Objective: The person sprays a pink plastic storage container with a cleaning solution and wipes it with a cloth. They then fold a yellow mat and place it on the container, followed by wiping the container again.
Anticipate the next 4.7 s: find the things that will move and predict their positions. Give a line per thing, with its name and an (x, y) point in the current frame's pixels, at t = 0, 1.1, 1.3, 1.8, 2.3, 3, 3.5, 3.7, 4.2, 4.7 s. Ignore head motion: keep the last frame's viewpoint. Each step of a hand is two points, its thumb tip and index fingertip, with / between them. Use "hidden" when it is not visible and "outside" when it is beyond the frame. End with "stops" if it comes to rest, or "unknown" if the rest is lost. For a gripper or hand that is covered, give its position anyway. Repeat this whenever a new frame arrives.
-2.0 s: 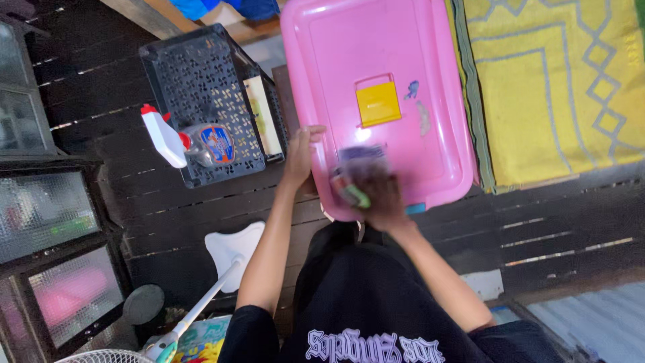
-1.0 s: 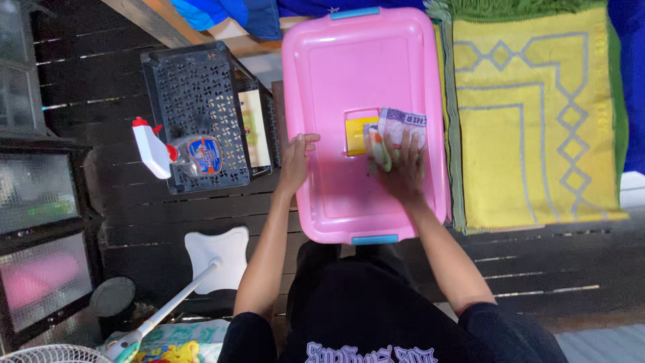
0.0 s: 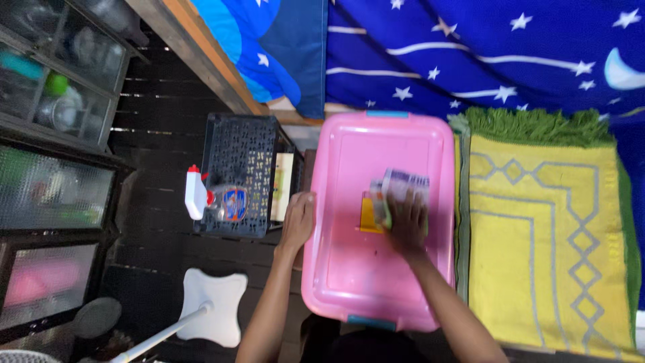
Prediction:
multicolored folded cloth: (401, 192) (385, 129) (434, 137) (407, 248) (331, 272) (414, 285) (419, 225) (420, 206) (417, 158) (338, 161)
left hand: (308, 197)/(313, 194) (295, 212)/(303, 208) (293, 216)/(302, 212) (300, 225)/(308, 222) (297, 229)/(307, 228) (298, 230)/(307, 231) (306, 227)/(315, 227) (306, 217)/(317, 217) (296, 207)/(311, 207) (280, 208)/(292, 206)
right hand: (378, 217)/(390, 191) (370, 152)/(378, 124) (414, 158)/(427, 132) (379, 272)/(401, 248) (313, 304)/(321, 274) (391, 302)/(417, 285) (395, 242)/(421, 220) (399, 226)/(422, 202) (389, 177)/(409, 152) (320, 185)/(321, 157)

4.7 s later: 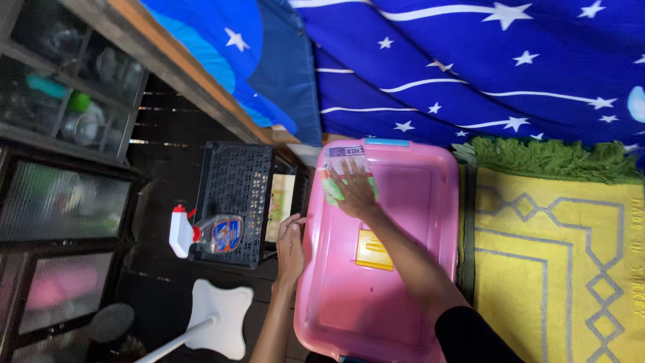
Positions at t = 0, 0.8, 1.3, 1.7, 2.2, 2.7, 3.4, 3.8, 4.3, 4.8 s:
multicolored folded cloth: (348, 171) (319, 233) (379, 335) (380, 334) (409, 329) (409, 266) (430, 180) (396, 163) (334, 212) (336, 252)
left hand: (293, 224)/(306, 221) (250, 275)/(262, 263) (263, 282)/(278, 279) (293, 284)/(306, 282) (311, 308)/(322, 302) (307, 302)/(319, 295) (299, 222)/(314, 220) (291, 213)/(306, 212) (284, 224)/(298, 218) (279, 262)/(293, 253)
right hand: (331, 196)/(330, 168) (308, 263)/(308, 232) outside/(375, 330) (368, 360)/(371, 326) outside/(405, 329) (384, 288)/(404, 260) (403, 197)/(419, 173) (367, 185)/(380, 157) (327, 238)/(320, 211) (325, 283)/(319, 255)

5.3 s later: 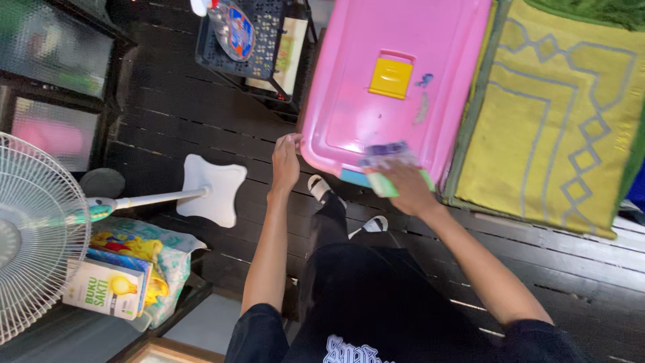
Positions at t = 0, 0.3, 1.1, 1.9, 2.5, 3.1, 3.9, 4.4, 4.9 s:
multicolored folded cloth: (393, 166) (390, 183) (391, 197) (482, 265) (605, 318) outside outside outside outside
yellow mat with diamond pattern and green fringe: (554, 111) (554, 111) (554, 111) (554, 111) (554, 111) (554, 111) (554, 111) (554, 111) (517, 152)
left hand: (287, 137)/(300, 135) (297, 138)/(310, 138) (356, 184)/(363, 158) (432, 226)/(442, 220) (528, 267)/(534, 262) (613, 258)/(630, 255) (592, 207)/(596, 192) (444, 196)/(440, 184) (427, 163)/(415, 138)
right hand: (390, 192)/(376, 164) (387, 215)/(379, 180) (433, 193)/(416, 177) (464, 269)/(469, 249) (549, 311)/(560, 303) outside outside (531, 219)/(551, 193) (518, 191)/(556, 179)

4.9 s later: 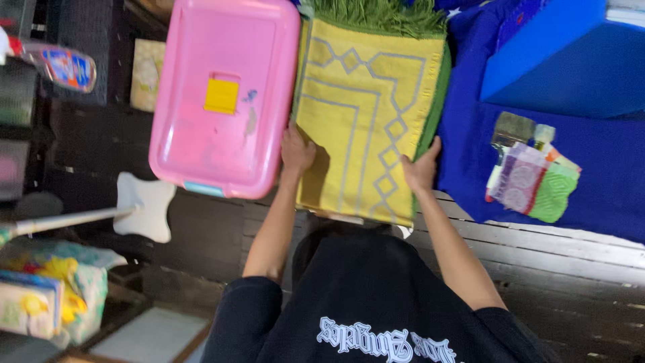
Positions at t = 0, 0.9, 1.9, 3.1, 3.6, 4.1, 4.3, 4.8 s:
yellow mat with diamond pattern and green fringe: (365, 116) (347, 111) (230, 86) (246, 68) stops
olive dotted mat with pale fringe: hidden hidden (394, 110) (394, 110) (394, 110) (386, 113) (384, 114) (381, 120)
left hand: (310, 142)/(289, 119) (292, 136)/(285, 122) (191, 113)/(187, 101) (243, 133)/(228, 108) (352, 158)/(351, 131) (336, 153)/(327, 125) (332, 153)/(325, 123) (332, 153)/(335, 134)
right hand: (404, 158)/(438, 140) (390, 156)/(402, 148) (308, 133)/(319, 126) (301, 148)/(320, 125) (390, 196)/(412, 185) (419, 186)/(444, 173) (420, 185)/(436, 178) (417, 189)/(437, 184)

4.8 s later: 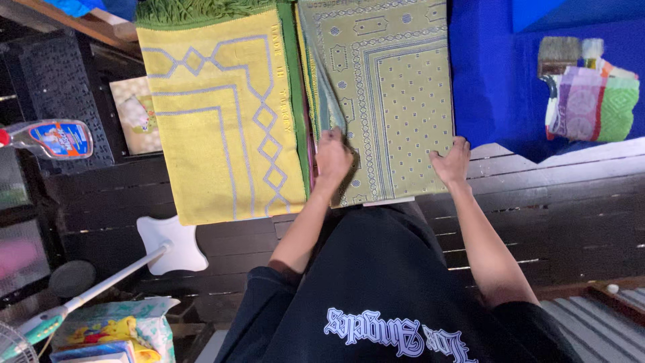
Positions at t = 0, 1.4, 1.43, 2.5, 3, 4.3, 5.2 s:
olive dotted mat with pale fringe: (381, 101) (348, 112) (338, 115) (250, 70) stops
yellow mat with leaf border and dark green fringe: hidden (429, 68) (429, 68) (429, 68) (365, 86) (347, 101) (233, 125)
left hand: (341, 149)/(337, 129) (288, 159)/(281, 134) (279, 159)/(273, 136) (240, 160)/(233, 140) (316, 150)/(285, 132) (269, 153)/(272, 126) (187, 178)/(175, 162)
right hand: (434, 152)/(452, 141) (405, 116)/(402, 114) (397, 117)/(395, 115) (368, 156)/(377, 145) (393, 138)/(417, 114) (391, 121)/(398, 117) (298, 142)/(304, 133)

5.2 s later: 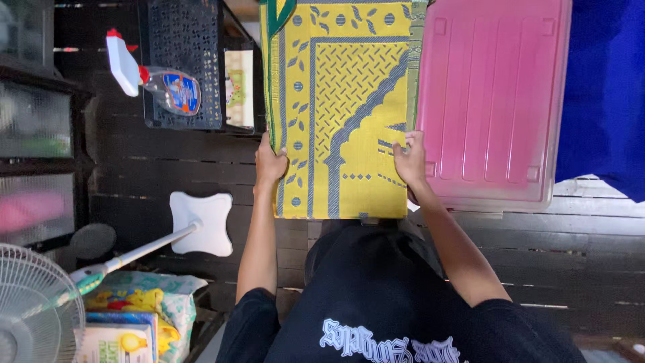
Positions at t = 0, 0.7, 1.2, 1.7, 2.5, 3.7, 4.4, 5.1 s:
yellow mat with leaf border and dark green fringe: (341, 109) (369, 100) stops
spray bottle with white and red trigger: (158, 83) (158, 83) (158, 83) (158, 83) (158, 83) (151, 47) (197, 77) (527, 246)
left hand: (283, 148)/(275, 129) (354, 163)/(340, 135) (360, 175)/(345, 154) (351, 204)/(347, 191) (255, 172)/(240, 156) (215, 56)/(202, 29) (265, 90)/(269, 57) (504, 218)/(524, 196)
right hand: (395, 142)/(404, 134) (401, 168)/(411, 147) (403, 178)/(406, 153) (390, 192)/(386, 173) (308, 172)/(303, 159) (256, 109)/(259, 97) (336, 157)/(342, 148) (487, 252)/(495, 246)

